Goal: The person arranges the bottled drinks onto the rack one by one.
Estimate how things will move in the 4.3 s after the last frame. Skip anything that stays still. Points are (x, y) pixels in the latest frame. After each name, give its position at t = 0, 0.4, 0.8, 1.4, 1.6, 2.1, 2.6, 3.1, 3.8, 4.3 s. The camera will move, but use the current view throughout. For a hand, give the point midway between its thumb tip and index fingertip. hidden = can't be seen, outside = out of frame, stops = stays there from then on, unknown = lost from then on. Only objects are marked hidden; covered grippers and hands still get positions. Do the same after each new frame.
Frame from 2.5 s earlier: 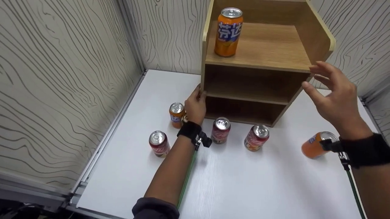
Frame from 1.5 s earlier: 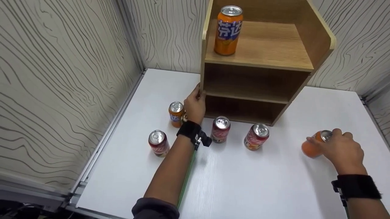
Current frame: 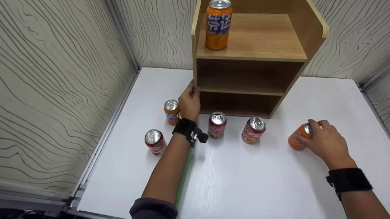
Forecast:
orange Fanta can: (301, 137) (298, 137) (298, 137) (298, 137) (298, 137) (298, 137) (299, 136) (306, 118) (315, 76) (293, 31)
right hand: (306, 135) (304, 137) (303, 137) (301, 136) (301, 137) (302, 136) (303, 134) (311, 114) (322, 67) (302, 16)

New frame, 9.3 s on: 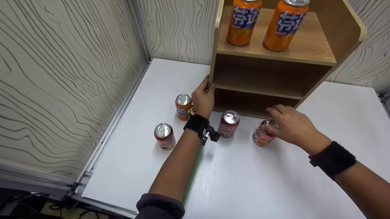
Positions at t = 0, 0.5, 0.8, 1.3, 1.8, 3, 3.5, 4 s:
red Coca-Cola can: (265, 133) (265, 133) (263, 134) (261, 134) (261, 135) (257, 91) (248, 78) (244, 74)
right hand: (270, 124) (273, 128) (271, 132) (267, 134) (265, 134) (261, 91) (252, 77) (249, 74)

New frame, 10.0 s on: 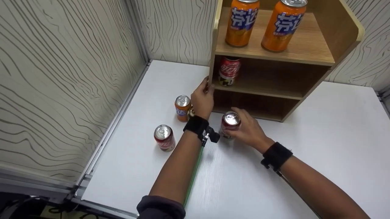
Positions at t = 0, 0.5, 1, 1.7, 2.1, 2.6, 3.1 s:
red Coca-Cola can: (230, 125) (242, 116) (252, 103) (257, 88) (260, 79) (259, 76) (261, 74)
right hand: (232, 125) (245, 117) (257, 103) (263, 87) (267, 77) (266, 71) (268, 68)

